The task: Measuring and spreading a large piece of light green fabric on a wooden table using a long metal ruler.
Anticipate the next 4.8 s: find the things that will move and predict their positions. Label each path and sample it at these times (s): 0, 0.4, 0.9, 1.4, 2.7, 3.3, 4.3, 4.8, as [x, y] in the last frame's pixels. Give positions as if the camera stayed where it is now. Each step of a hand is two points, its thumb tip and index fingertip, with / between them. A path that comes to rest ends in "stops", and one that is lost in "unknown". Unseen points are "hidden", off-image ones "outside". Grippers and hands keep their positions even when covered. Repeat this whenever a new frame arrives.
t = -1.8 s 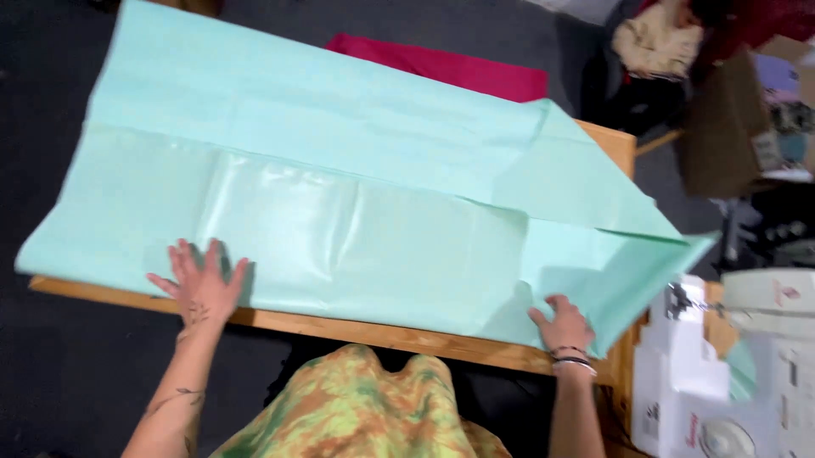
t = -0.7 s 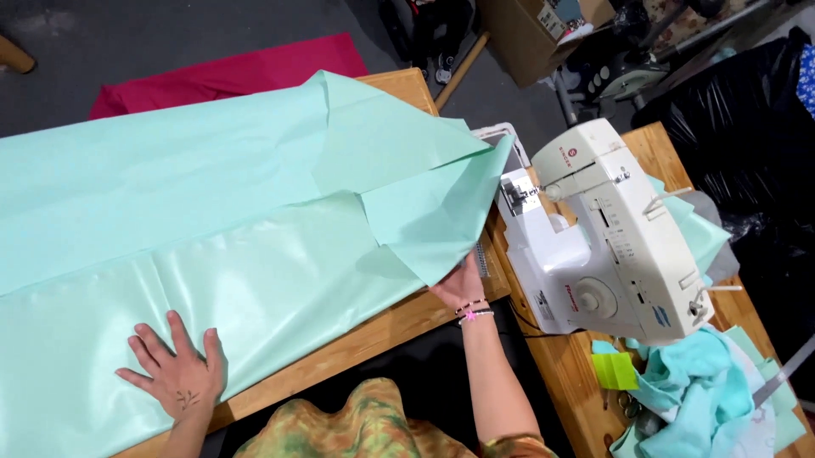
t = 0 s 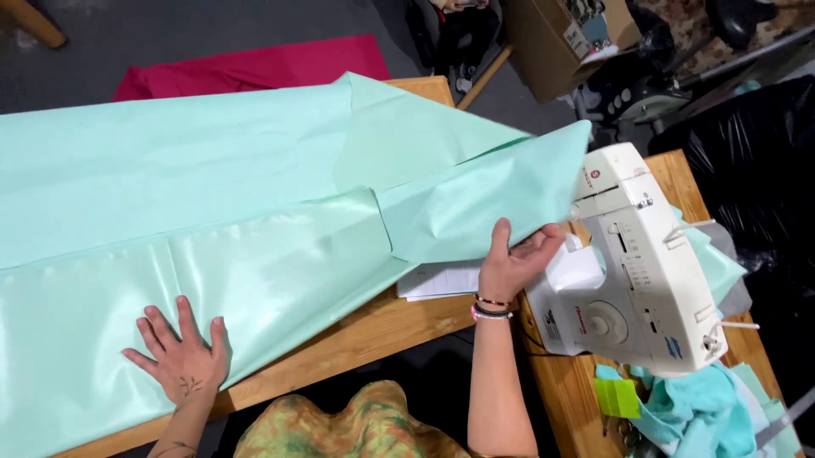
large light green fabric: [172, 243] [165, 242] [166, 236] [170, 232] [236, 215] [233, 209] [260, 155] [190, 193]
left hand: [217, 323]/[179, 296] [216, 322]/[178, 297] [211, 321]/[177, 298] [370, 252]/[353, 232] [423, 295]/[424, 287] [398, 308]/[413, 297] [373, 302]/[403, 257] [424, 298]/[413, 258]
right hand: [506, 222]/[535, 226] [617, 170]/[586, 183] [501, 247]/[517, 240] [493, 163]/[480, 156] [625, 141]/[642, 122] [626, 94]/[610, 93] [629, 111]/[627, 97] [447, 116]/[439, 111]

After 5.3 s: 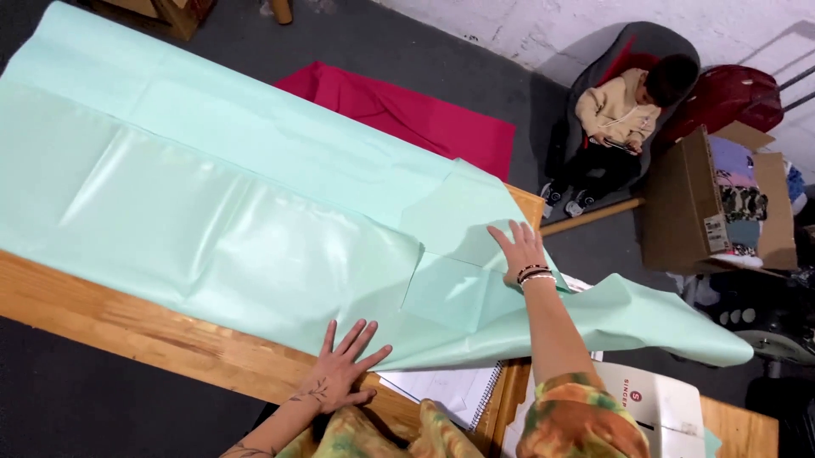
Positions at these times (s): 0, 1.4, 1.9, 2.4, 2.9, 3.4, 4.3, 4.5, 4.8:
large light green fabric: [252, 184] [266, 174] [250, 174] [245, 178] [245, 178] [245, 178] [290, 174] [293, 164] [295, 166]
left hand: [379, 393]/[392, 346] [304, 261]/[286, 231] [306, 258]/[288, 228] [295, 260]/[276, 228] [162, 264]/[158, 233] [60, 273]/[52, 233] [53, 255]/[15, 209] [58, 232]/[16, 188] [56, 236]/[11, 192]
right hand: [513, 274]/[490, 227] [599, 206]/[591, 228] [604, 234]/[594, 249] [406, 225]/[424, 211] [305, 306]/[323, 282] [290, 243]/[304, 218] [274, 170]/[287, 162] [265, 153]/[286, 150] [267, 165]/[274, 151]

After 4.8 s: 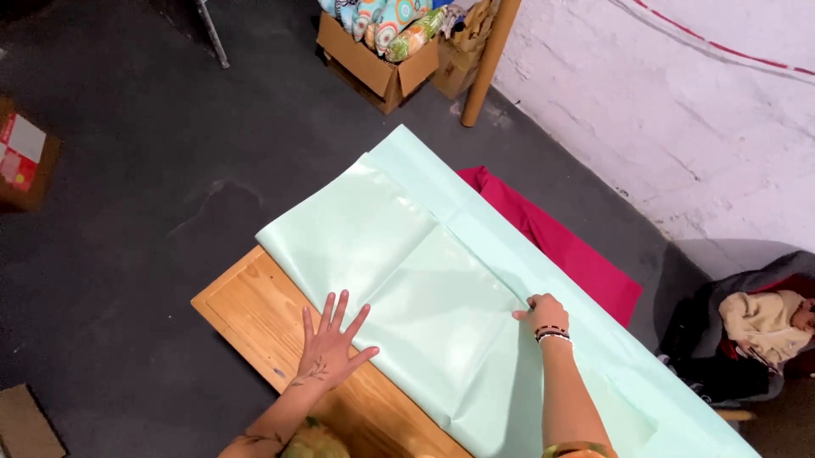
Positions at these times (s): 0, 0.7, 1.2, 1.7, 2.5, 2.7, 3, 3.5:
large light green fabric: [511, 307] [497, 296] [497, 296] [497, 296] [502, 291] [501, 294] [485, 325] [466, 339]
left hand: [378, 350]/[369, 305] [379, 357]/[367, 307] [372, 335]/[344, 287] [272, 246]/[227, 227] [317, 289]/[301, 290] [314, 291]/[295, 294] [279, 330]/[261, 330] [249, 349]/[236, 359]
right hand: [515, 316]/[535, 313] [387, 348]/[397, 320] outside outside outside outside outside outside

